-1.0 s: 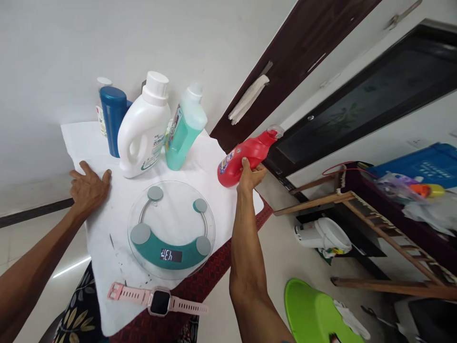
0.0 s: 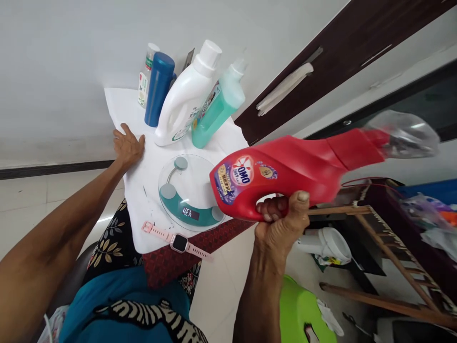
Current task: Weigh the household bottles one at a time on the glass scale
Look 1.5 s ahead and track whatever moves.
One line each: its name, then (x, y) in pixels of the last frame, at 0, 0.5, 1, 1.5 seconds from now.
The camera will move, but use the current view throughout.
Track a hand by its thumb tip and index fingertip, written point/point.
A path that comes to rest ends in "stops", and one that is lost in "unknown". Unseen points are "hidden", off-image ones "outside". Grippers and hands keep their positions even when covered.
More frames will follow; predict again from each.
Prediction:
red detergent bottle: (293, 171) (236, 169) stops
left hand: (143, 139)/(121, 125) (143, 138)/(122, 125) (139, 136)/(121, 124) (128, 138)/(123, 145)
right hand: (304, 187)/(283, 211) (235, 180)/(234, 202) (261, 208)/(247, 206) (277, 200)/(261, 194)

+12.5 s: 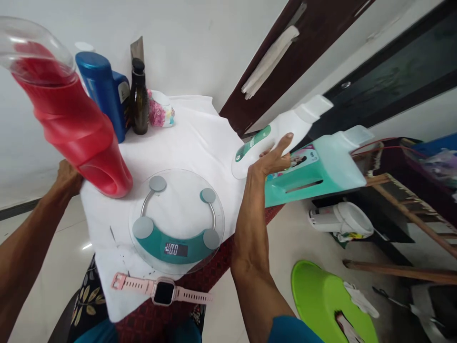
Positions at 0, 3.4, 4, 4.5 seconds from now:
red detergent bottle: (82, 133) (225, 179) (276, 180) (276, 175)
white detergent bottle: (278, 136) hidden (293, 125) (293, 125)
right hand: (272, 125)/(263, 134) (241, 203)/(241, 222) (289, 186)/(278, 204) (268, 226)/(277, 224)

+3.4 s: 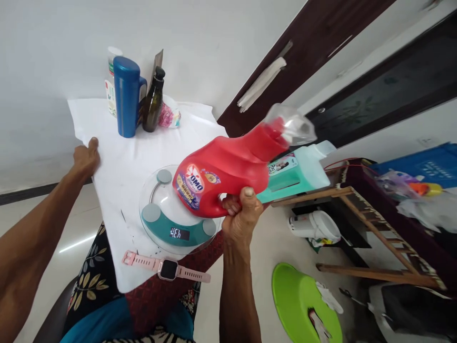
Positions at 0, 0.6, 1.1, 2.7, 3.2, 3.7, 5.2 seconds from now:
red detergent bottle: (230, 170) (266, 177) (269, 173) stops
blue plastic bottle: (129, 96) (129, 96) (129, 96) (155, 126) (205, 179) (210, 183) (252, 132)
right hand: (246, 183)/(242, 203) (277, 181)/(267, 197) (259, 214)/(266, 214) (222, 214)/(238, 213) stops

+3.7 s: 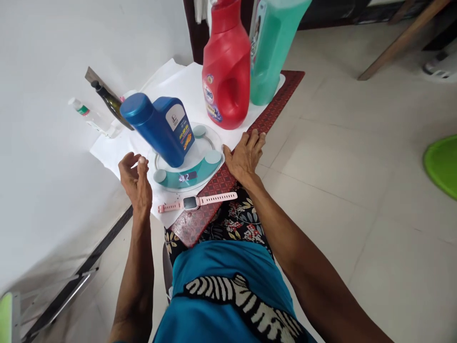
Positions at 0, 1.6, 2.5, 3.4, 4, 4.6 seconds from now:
blue plastic bottle: (163, 128) (148, 63) (188, 45) stops
dark olive pump bottle: (113, 104) (113, 104) (113, 104) (125, 102) (170, 121) (194, 80)
left hand: (142, 158)/(134, 154) (162, 73)/(138, 64) (177, 70)/(154, 62) (130, 95)/(120, 94) (186, 119)/(169, 111) (164, 117)/(152, 108)
right hand: (225, 147)/(241, 134) (225, 145)/(242, 133) (225, 146)/(244, 125) (223, 145)/(242, 130) stops

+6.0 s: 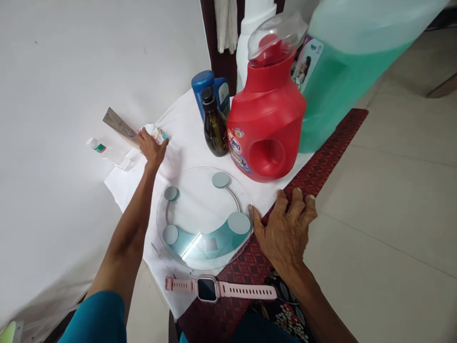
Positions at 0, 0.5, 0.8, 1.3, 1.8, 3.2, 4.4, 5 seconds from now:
colorful wet wipes pack: (154, 135) (153, 134) (158, 139) (176, 189) (188, 216) (194, 121) (195, 129) (195, 129)
beige cosmetic tube: (121, 127) (121, 127) (121, 127) (121, 127) (121, 127) (121, 127) hidden (174, 174)
left hand: (167, 143)/(145, 128) (164, 135)/(152, 126) (162, 144)/(154, 132) (165, 201)/(159, 179) (161, 236)/(136, 199) (197, 124)/(183, 113) unknown

